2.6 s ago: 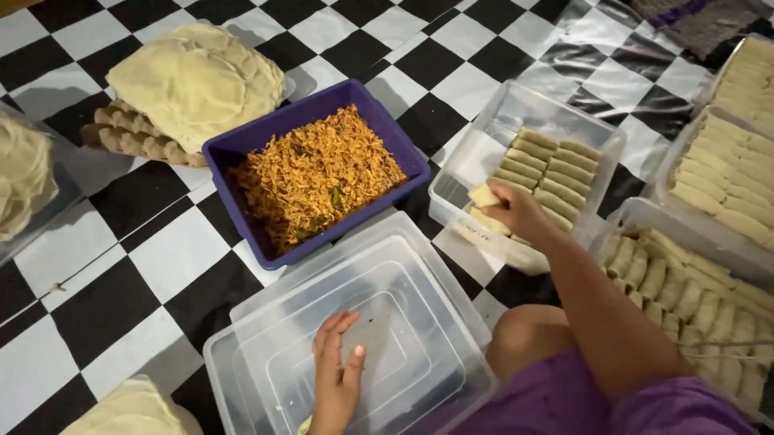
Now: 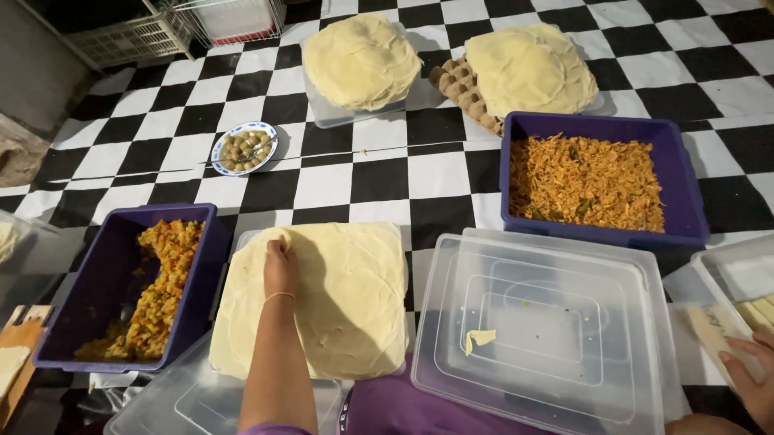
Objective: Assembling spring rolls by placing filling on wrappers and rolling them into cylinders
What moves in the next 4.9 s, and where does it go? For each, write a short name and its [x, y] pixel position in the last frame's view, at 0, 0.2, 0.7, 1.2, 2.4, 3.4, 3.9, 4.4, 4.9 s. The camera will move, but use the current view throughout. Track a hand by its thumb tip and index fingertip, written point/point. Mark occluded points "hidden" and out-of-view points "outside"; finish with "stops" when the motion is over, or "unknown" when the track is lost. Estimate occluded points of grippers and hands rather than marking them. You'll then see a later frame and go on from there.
round wrapper for a spring roll: [285, 251] [299, 244] [455, 309] outside [551, 340] stops
clump of orange shredded filling: hidden hidden hidden hidden hidden hidden [616, 195] [554, 332] [555, 346]
left hand: [286, 250]/[287, 253] [304, 238]/[300, 241] [428, 285]/[426, 290] [528, 427]/[525, 434] [545, 311]/[540, 279] [498, 295]/[501, 288] [499, 291]/[504, 285] [508, 300]/[509, 291] [541, 346]/[540, 325]
right hand: [726, 353]/[730, 340] [720, 350]/[722, 337] [635, 340]/[636, 304] outside [629, 235]/[624, 233] [591, 209]/[580, 201] [610, 186]/[622, 181] [554, 343]/[550, 325] [570, 354]/[570, 345]

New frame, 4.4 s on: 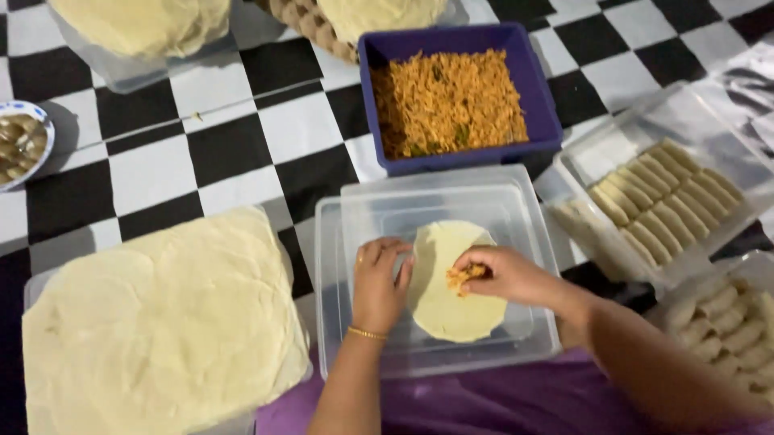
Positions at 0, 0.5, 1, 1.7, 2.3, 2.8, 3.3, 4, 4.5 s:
clump of orange shredded filling: [461, 278] [464, 289] [469, 291] [468, 290] [463, 294] [455, 290] [466, 295] [459, 295] [459, 295]
left hand: [410, 260]/[409, 250] [451, 294]/[446, 273] [459, 297]/[454, 286] [457, 302]/[448, 296] [452, 321]/[442, 275] [456, 306]/[445, 285] [451, 305]/[441, 295] [425, 290]/[425, 279] [430, 281]/[424, 268]
right hand: [463, 288]/[455, 270] [478, 290]/[477, 280] [478, 291]/[469, 278] [481, 289]/[482, 280] [470, 309]/[470, 282] [464, 327]/[462, 285] [475, 305]/[466, 284] [467, 279]/[454, 273] [434, 142]/[415, 141]

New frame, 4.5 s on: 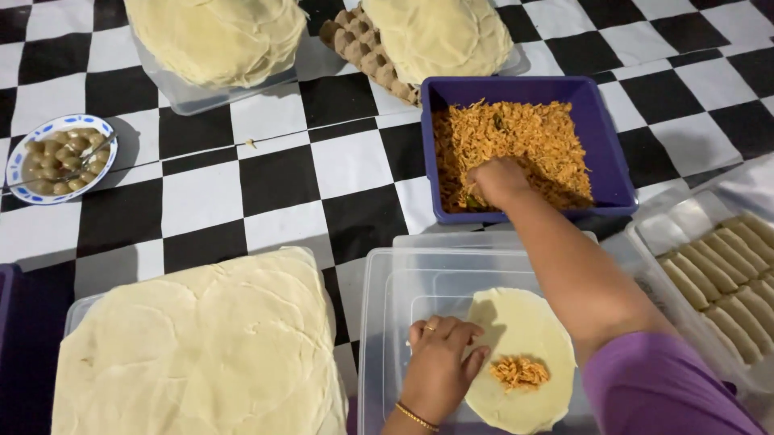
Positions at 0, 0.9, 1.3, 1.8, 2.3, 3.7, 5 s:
round wrapper for a spring roll: [519, 359] [519, 359] [519, 359] [520, 342] [519, 342] [516, 341] [516, 312]
small pinch of orange filling: hidden [531, 277] [521, 361] hidden hidden hidden hidden
left hand: [486, 351]/[480, 335] [482, 379]/[474, 361] [494, 410]/[491, 395] [483, 359]/[481, 347] [487, 375]/[481, 369] [512, 393]/[506, 365] [485, 315]/[488, 302]
right hand: [491, 191]/[470, 187] [537, 284]/[534, 280] [532, 371]/[531, 357] [556, 364]/[551, 353] [506, 392]/[505, 371] [539, 384]/[536, 371] [534, 314]/[529, 312]

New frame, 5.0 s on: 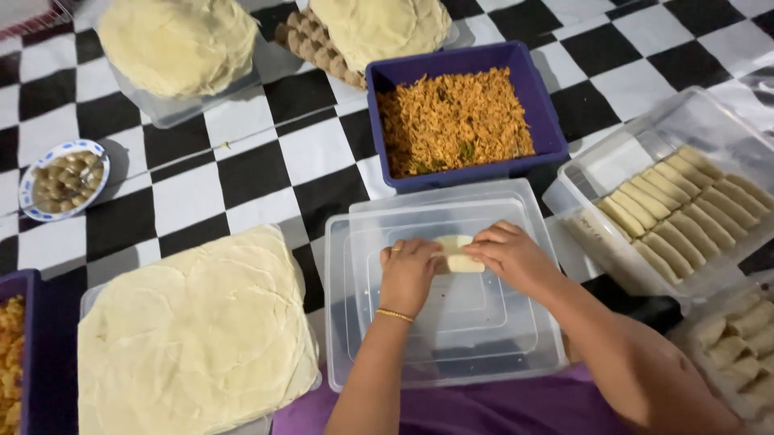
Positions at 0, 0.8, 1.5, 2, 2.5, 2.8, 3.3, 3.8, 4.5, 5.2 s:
round wrapper for a spring roll: [457, 255] [456, 233] [441, 252] [581, 180] hidden hidden hidden hidden hidden hidden
round wrapper with a hole: hidden hidden hidden hidden hidden hidden [260, 328] [260, 328] [260, 328] [241, 334]
left hand: [436, 264]/[438, 252] [443, 241]/[438, 229] [401, 244]/[458, 233] [456, 271]/[449, 243] [439, 254]/[440, 241] [437, 253]/[438, 242] [285, 278]/[271, 267] [255, 272]/[228, 245] [251, 275]/[242, 268] [221, 333]/[224, 313]
right hand: [473, 255]/[470, 254] [472, 240]/[469, 228] [436, 294]/[438, 234] [579, 184]/[571, 168] [582, 196]/[574, 196] [572, 211]/[577, 201] [617, 259]/[599, 236] [586, 269]/[573, 251] [589, 271]/[578, 260] [584, 270]/[573, 259]

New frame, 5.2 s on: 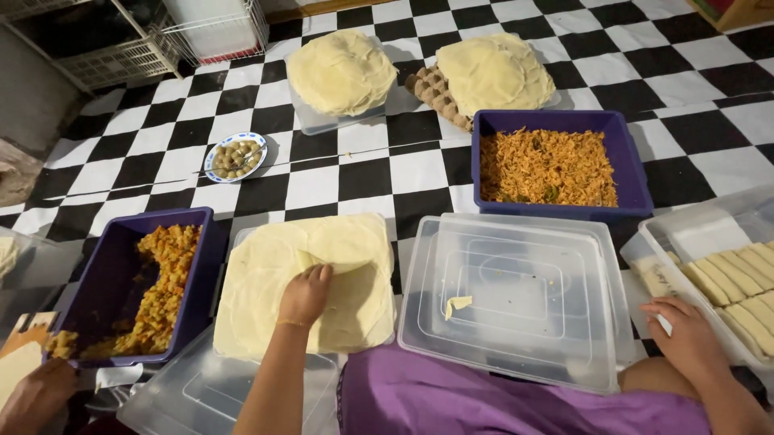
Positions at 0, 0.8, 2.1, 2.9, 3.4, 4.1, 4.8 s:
round wrapper with a hole: [335, 288] [328, 308] [534, 367] [539, 258] [521, 288] stops
small torn wrapper scrap: [457, 304] [457, 304] [457, 304] [457, 304] [457, 304] [477, 302] [503, 309]
left hand: [319, 284]/[327, 268] [320, 313]/[314, 308] [498, 325]/[497, 323] [514, 253]/[514, 252] [498, 355]/[502, 333] [464, 302]/[465, 304] [496, 308]/[494, 306]
right hand: [652, 319]/[642, 308] [351, 331]/[353, 298] [570, 343]/[567, 337] [579, 254]/[581, 267] [549, 359]/[539, 333] [517, 312]/[511, 299] [511, 314]/[511, 311]

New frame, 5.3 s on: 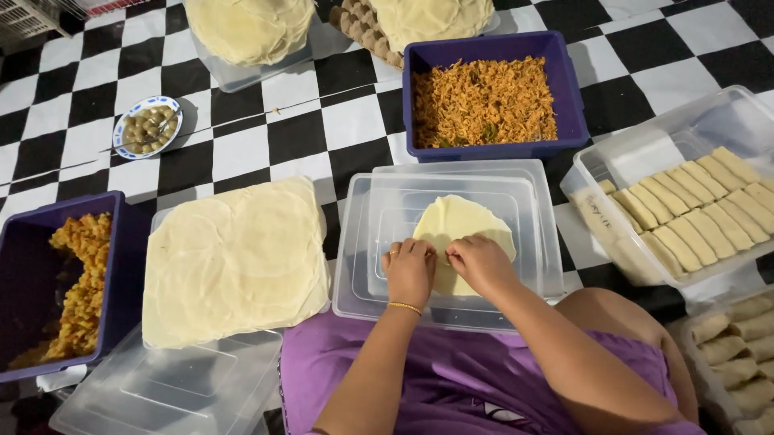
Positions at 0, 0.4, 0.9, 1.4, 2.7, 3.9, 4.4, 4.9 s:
left hand: [432, 257]/[430, 256] [451, 294]/[445, 265] [461, 308]/[445, 267] [464, 311]/[445, 269] [419, 271]/[416, 259] [443, 259]/[439, 251] [434, 250]/[437, 229] [443, 255]/[441, 246]
right hand: [453, 259]/[454, 257] [462, 259]/[454, 258] [462, 269]/[455, 268] [469, 262]/[457, 263] [443, 260]/[442, 258] [460, 259]/[463, 259] [468, 257]/[447, 236] [456, 264]/[451, 248]

